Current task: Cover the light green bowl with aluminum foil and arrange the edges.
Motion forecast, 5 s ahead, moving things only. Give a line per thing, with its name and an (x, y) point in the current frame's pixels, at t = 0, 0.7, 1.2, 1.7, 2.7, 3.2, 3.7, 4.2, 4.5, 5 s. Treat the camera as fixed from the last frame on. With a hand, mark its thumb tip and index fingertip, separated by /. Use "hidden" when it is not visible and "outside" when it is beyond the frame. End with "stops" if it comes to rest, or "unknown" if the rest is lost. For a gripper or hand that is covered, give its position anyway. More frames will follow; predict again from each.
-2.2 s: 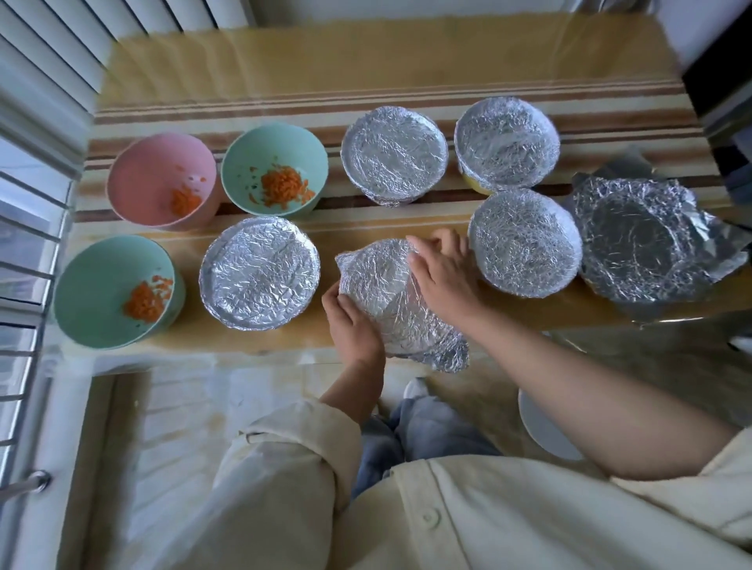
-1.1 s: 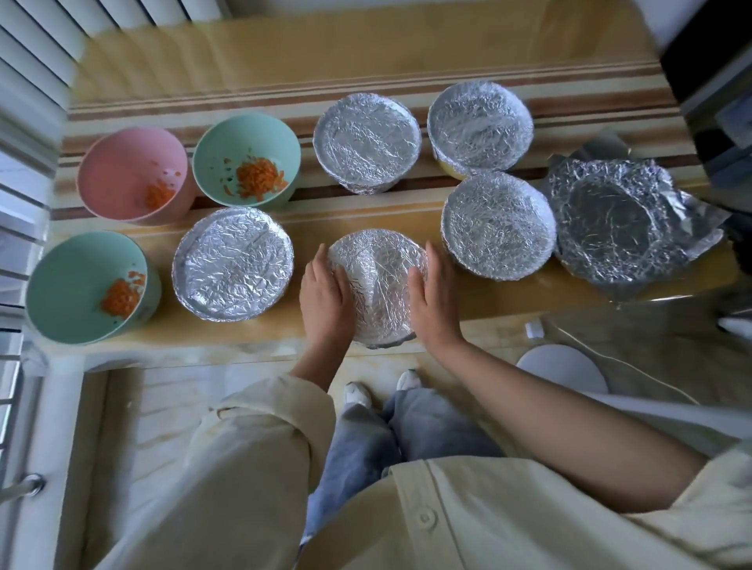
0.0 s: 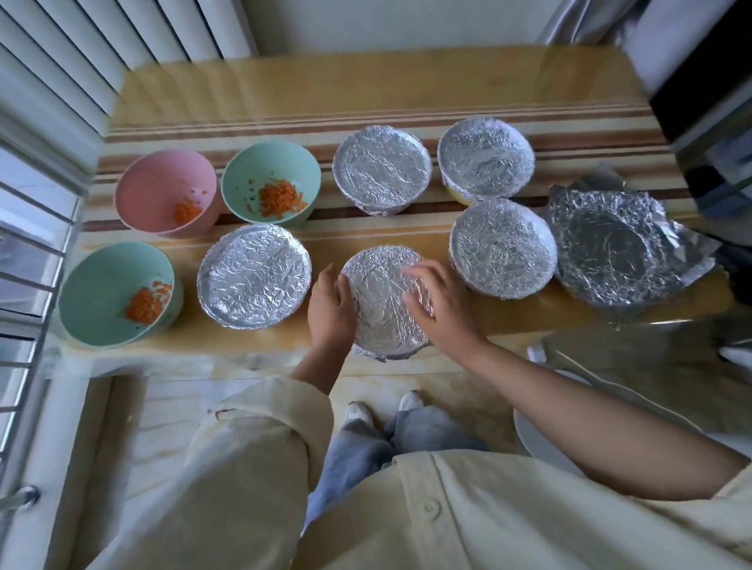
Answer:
foil-covered bowl: (387, 301) (389, 294) (393, 286) (391, 285) (393, 280) (391, 280) (395, 276) stops
left hand: (339, 277)/(333, 266) (357, 327)/(358, 341) (367, 319)/(370, 338) (350, 313)/(355, 327) (368, 320)/(373, 327) (354, 312)/(359, 322) (367, 318)/(377, 329) (368, 319)/(374, 330) (362, 312)/(367, 325) (367, 313)/(374, 329)
right hand: (406, 289)/(404, 273) (393, 352)/(394, 350) (387, 348)/(384, 341) (393, 342)/(398, 338) (389, 338)/(388, 333) (390, 345)/(396, 331) (392, 335)/(395, 332) (390, 334)/(388, 332) (385, 343)/(388, 329) (398, 332)/(398, 333)

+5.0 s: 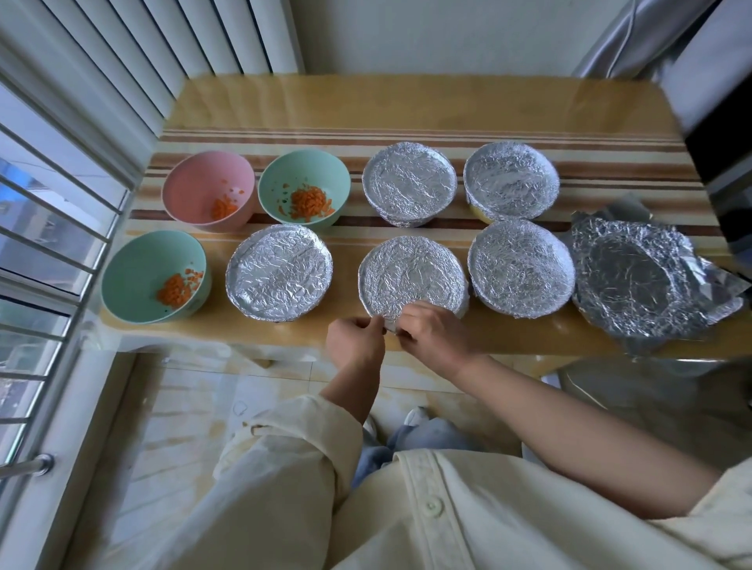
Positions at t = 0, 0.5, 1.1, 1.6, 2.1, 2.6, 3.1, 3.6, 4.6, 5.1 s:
left hand: (380, 317)/(386, 333) (381, 320)/(391, 334) (376, 311)/(387, 325) (386, 316)/(393, 335) (392, 318)/(392, 336) (370, 298)/(376, 321) (376, 303)/(381, 327) (385, 304)/(385, 315) (386, 309)/(392, 320) (392, 297)/(393, 324)
right hand: (409, 339)/(409, 339) (408, 338)/(406, 337) (408, 343)/(411, 333) (409, 336)/(411, 334) (405, 334)/(407, 331) (408, 331)/(409, 330) (399, 339)/(402, 324) (413, 330)/(411, 327) (407, 334)/(407, 319) (415, 329)/(413, 324)

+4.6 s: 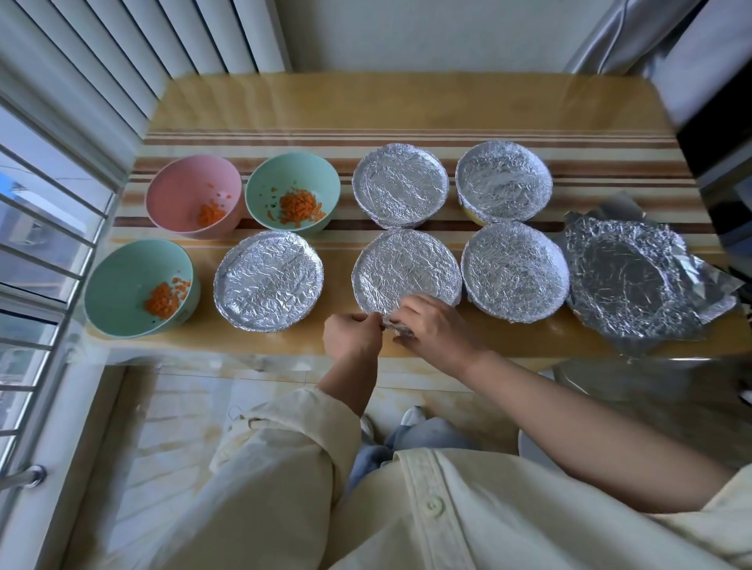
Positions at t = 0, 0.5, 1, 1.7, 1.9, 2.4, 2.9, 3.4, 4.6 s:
left hand: (379, 317)/(386, 328) (384, 305)/(387, 332) (385, 322)/(389, 334) (371, 309)/(378, 326) (387, 300)/(385, 332) (378, 311)/(386, 333) (360, 301)/(365, 327) (373, 311)/(380, 334) (380, 308)/(379, 335)

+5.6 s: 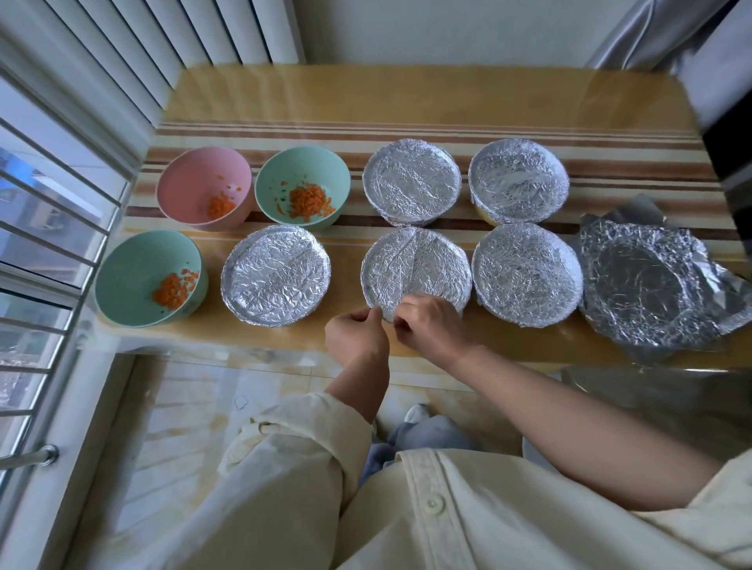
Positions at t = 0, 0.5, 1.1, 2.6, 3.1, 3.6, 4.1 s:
left hand: (378, 306)/(380, 310) (383, 306)/(379, 312) (371, 292)/(374, 304) (382, 313)/(391, 326) (374, 310)/(378, 321) (384, 315)/(395, 334) (369, 302)/(380, 325)

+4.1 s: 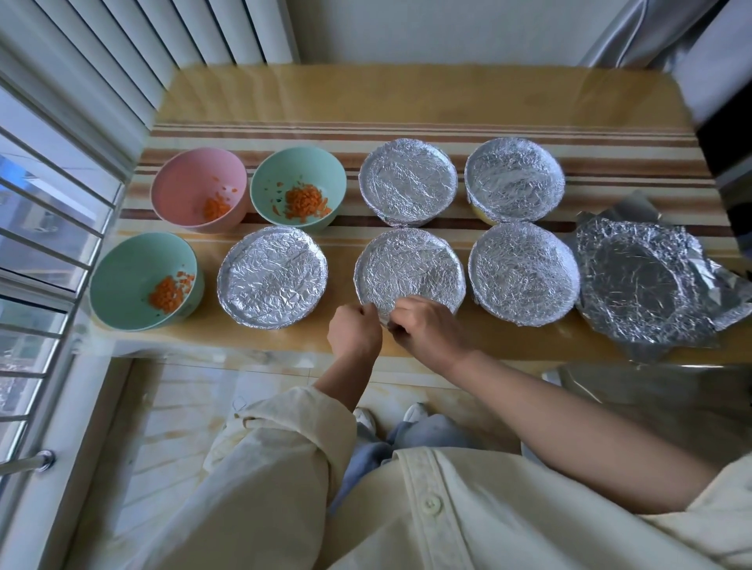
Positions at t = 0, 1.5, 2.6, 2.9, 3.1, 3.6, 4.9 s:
left hand: (366, 303)/(378, 326) (379, 316)/(395, 336) (381, 315)/(385, 337) (373, 297)/(377, 321) (367, 304)/(374, 322) (373, 306)/(384, 317) (378, 308)/(378, 332)

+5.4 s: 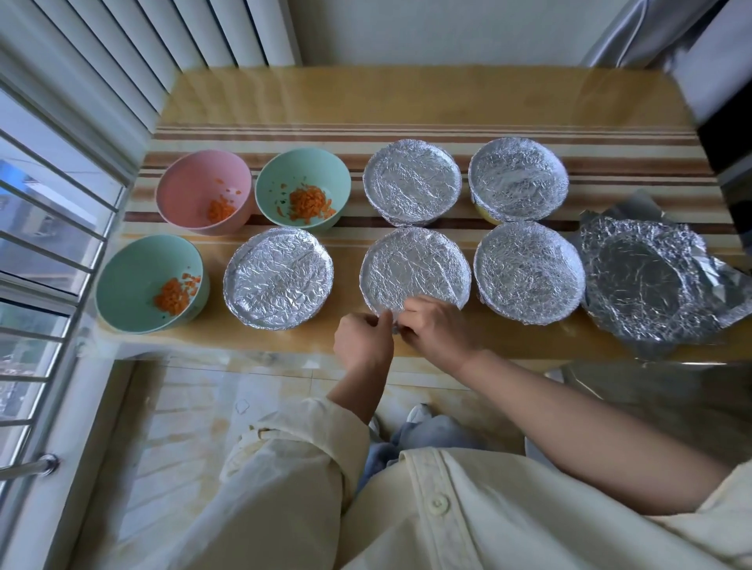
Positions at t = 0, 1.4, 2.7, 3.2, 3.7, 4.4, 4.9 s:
foil-covered bowl: (415, 275) (417, 274) (415, 273) (418, 274) (418, 274) (414, 278) (417, 295)
left hand: (386, 310)/(383, 338) (384, 309)/(392, 332) (387, 311)/(397, 333) (390, 304)/(385, 340) (384, 306)/(388, 332) (373, 303)/(376, 327) (357, 308)/(357, 326)
right hand: (405, 333)/(403, 332) (407, 336)/(410, 329) (406, 330)/(408, 325) (406, 326)/(410, 324) (401, 326)/(406, 325) (408, 338)/(407, 335) (384, 341)/(387, 340)

